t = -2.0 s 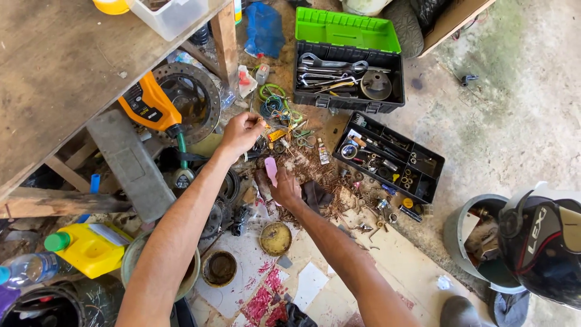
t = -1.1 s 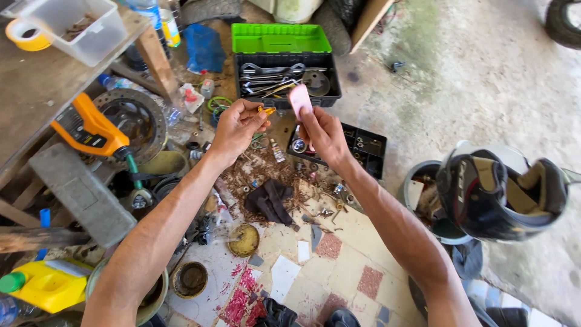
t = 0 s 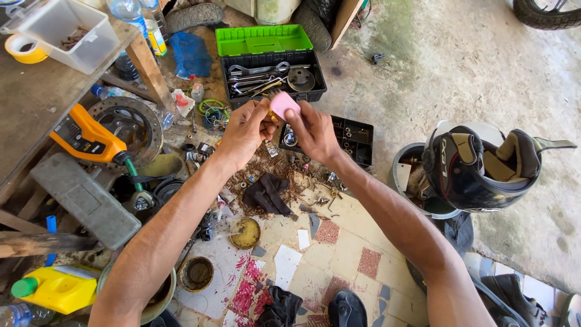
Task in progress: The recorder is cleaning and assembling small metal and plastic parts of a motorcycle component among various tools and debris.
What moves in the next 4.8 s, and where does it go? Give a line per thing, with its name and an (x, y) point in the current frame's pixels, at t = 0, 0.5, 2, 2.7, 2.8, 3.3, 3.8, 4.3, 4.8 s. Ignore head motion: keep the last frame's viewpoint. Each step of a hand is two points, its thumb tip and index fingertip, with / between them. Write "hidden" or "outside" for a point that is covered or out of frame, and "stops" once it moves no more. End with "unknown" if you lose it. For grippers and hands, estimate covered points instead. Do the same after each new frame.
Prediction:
pink wire brush: (287, 110) (313, 101) (299, 116) (293, 119) (292, 116) (254, 133) (228, 172) (226, 179) (226, 179)
small yellow plastic part: (271, 114) (277, 101) (268, 97) (264, 97) (264, 98) (227, 126) (205, 154) (203, 158) (258, 133)
left hand: (262, 101)/(272, 114) (267, 100)/(272, 101) (263, 114)/(266, 106) (266, 113)/(256, 108) (267, 113)/(255, 107) (231, 132)/(222, 124) (205, 159)/(198, 148) (205, 165)/(198, 154) (260, 140)/(254, 119)
right hand: (289, 111)/(298, 123) (314, 105)/(312, 121) (300, 126)/(297, 141) (295, 123)/(291, 142) (296, 119)/(289, 138) (257, 135)/(256, 142) (225, 175)/(232, 176) (225, 150)/(232, 157) (264, 126)/(260, 129)

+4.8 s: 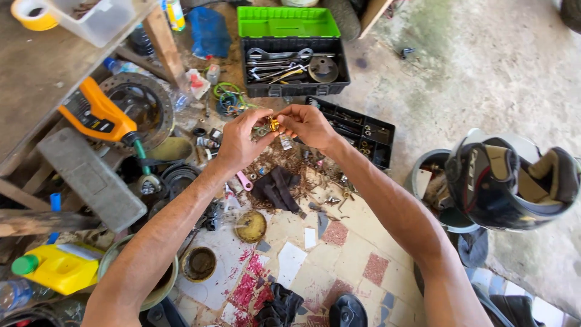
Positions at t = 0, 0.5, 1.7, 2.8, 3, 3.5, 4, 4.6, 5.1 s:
small yellow plastic part: (273, 124) (336, 130) (339, 139) (339, 141) stops
small metal nut: hidden hidden hidden hidden hidden (331, 165) (319, 149) (293, 122) (206, 135)
left hand: (275, 134)/(271, 111) (348, 136)/(348, 114) (322, 142)/(322, 139) (311, 143)/(310, 138) (305, 147)/(304, 143) (301, 153)/(299, 149) (314, 144)/(313, 137) (290, 129)/(290, 117) (207, 138)/(206, 132)
right hand: (280, 118)/(276, 120) (356, 122)/(349, 121) (351, 131)/(350, 127) (341, 146)/(342, 143) (335, 158)/(332, 155) (334, 168)/(331, 164) (321, 154)/(320, 151) (295, 123)/(293, 124) (229, 158)/(226, 157)

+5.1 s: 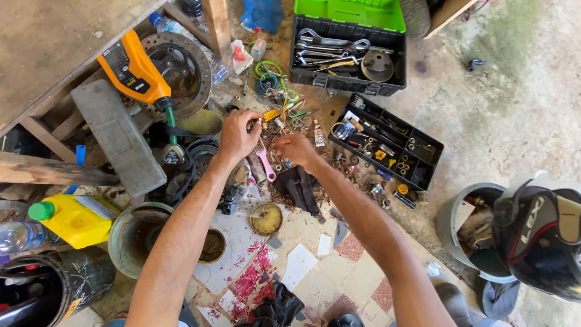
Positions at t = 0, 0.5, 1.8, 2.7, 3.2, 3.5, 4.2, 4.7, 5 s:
pink wire brush: (264, 159) (263, 148) (529, 184) (423, 253) outside (463, 297) (424, 293) (324, 197) (286, 170)
small metal nut: (259, 121) (254, 112) (468, 143) (407, 198) (407, 202) (406, 214) (361, 171) (294, 142) (263, 142)
left hand: (260, 123)/(260, 117) (255, 114)/(255, 108) (460, 148)/(472, 137) (396, 201)/(407, 194) (401, 212)/(411, 197) (397, 218)/(418, 204) (354, 176)/(358, 163) (295, 148)/(289, 141) (265, 144)/(263, 139)
right hand: (275, 147)/(272, 145) (267, 161)/(272, 152) (501, 165)/(446, 174) (400, 199)/(379, 217) (442, 214)/(401, 224) (421, 210)/(394, 223) (390, 189)/(365, 206) (325, 170)/(318, 170) (296, 161)/(297, 165)

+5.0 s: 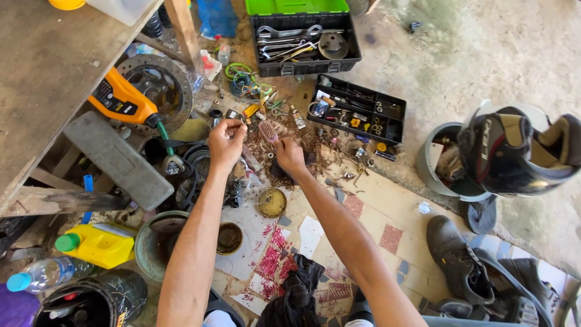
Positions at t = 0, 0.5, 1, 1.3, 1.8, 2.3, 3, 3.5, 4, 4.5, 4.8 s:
pink wire brush: (271, 134) (242, 153) stops
small metal nut: (243, 125) (251, 133) (261, 132) (284, 115) (351, 94) (328, 90) (270, 85) (247, 93) (263, 93) (309, 77) (342, 72)
dark cleaning rag: (285, 169) (283, 163) (287, 156) (315, 133) (354, 94) (336, 82) (295, 102) (272, 131) (266, 142) stops
left hand: (246, 127)/(242, 124) (253, 134)/(249, 131) (263, 134)/(260, 131) (284, 118)/(284, 114) (354, 100)/(366, 88) (330, 94)/(331, 80) (271, 91)/(272, 83) (247, 97)/(245, 92) (263, 99)/(260, 92) (307, 82)/(306, 73) (343, 77)/(344, 67)
right hand: (276, 139)/(278, 144) (287, 150)/(289, 146) (291, 165)/(294, 161) (324, 132)/(324, 132) (363, 92)/(371, 95) (344, 88)/(363, 84) (306, 94)/(311, 87) (275, 130)/(283, 119) (276, 111)/(281, 106) (316, 82)/(311, 73) (344, 77)/(341, 68)

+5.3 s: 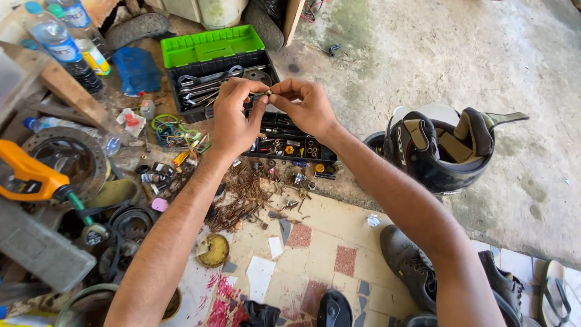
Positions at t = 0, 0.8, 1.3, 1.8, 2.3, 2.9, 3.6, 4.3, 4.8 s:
small metal nut: (269, 94) (309, 113) (315, 124) hidden hidden hidden hidden hidden hidden
small chrome metal fitting: (299, 178) (299, 178) (299, 178) (299, 178) (299, 178) (299, 178) (290, 166) (245, 148) (166, 162)
left hand: (266, 96)/(264, 88) (308, 115)/(307, 110) (313, 123)/(312, 121) (302, 118)/(301, 103) (283, 117)/(282, 101) (269, 144)/(265, 129) (260, 152)/(256, 137) (247, 151)/(249, 144) (171, 164)/(172, 160)
right hand: (272, 99)/(272, 94) (312, 116)/(310, 117) (316, 126)/(314, 127) (318, 118)/(318, 113) (298, 123)/(298, 120) (293, 160)/(295, 156) (290, 175)/(291, 161) (254, 159)/(241, 139) (192, 178)/(183, 156)

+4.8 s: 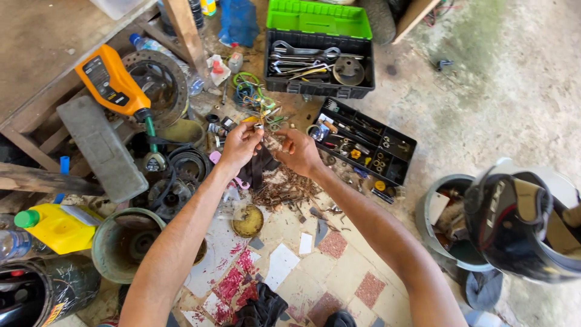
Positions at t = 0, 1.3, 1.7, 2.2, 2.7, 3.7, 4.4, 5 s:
dark cleaning rag: (261, 163) (277, 134) (307, 142) (316, 146) (318, 136) (325, 141) (326, 175) (327, 160)
small chrome metal fitting: (258, 127) (249, 110) (291, 102) (314, 107) (310, 121) (320, 129) (322, 116) (347, 153)
left hand: (262, 131)/(262, 127) (258, 117)/(258, 109) (299, 107)/(297, 99) (313, 109)/(314, 98) (313, 118)/(315, 103) (316, 95)/(312, 95) (319, 87)/(323, 105) (330, 141)/(334, 125)
right hand: (277, 153)/(277, 129) (285, 129)/(289, 123) (311, 140)/(313, 132) (318, 122)/(318, 113) (333, 93)/(337, 79) (333, 101)/(329, 94) (328, 149)/(337, 109) (354, 114)/(336, 111)

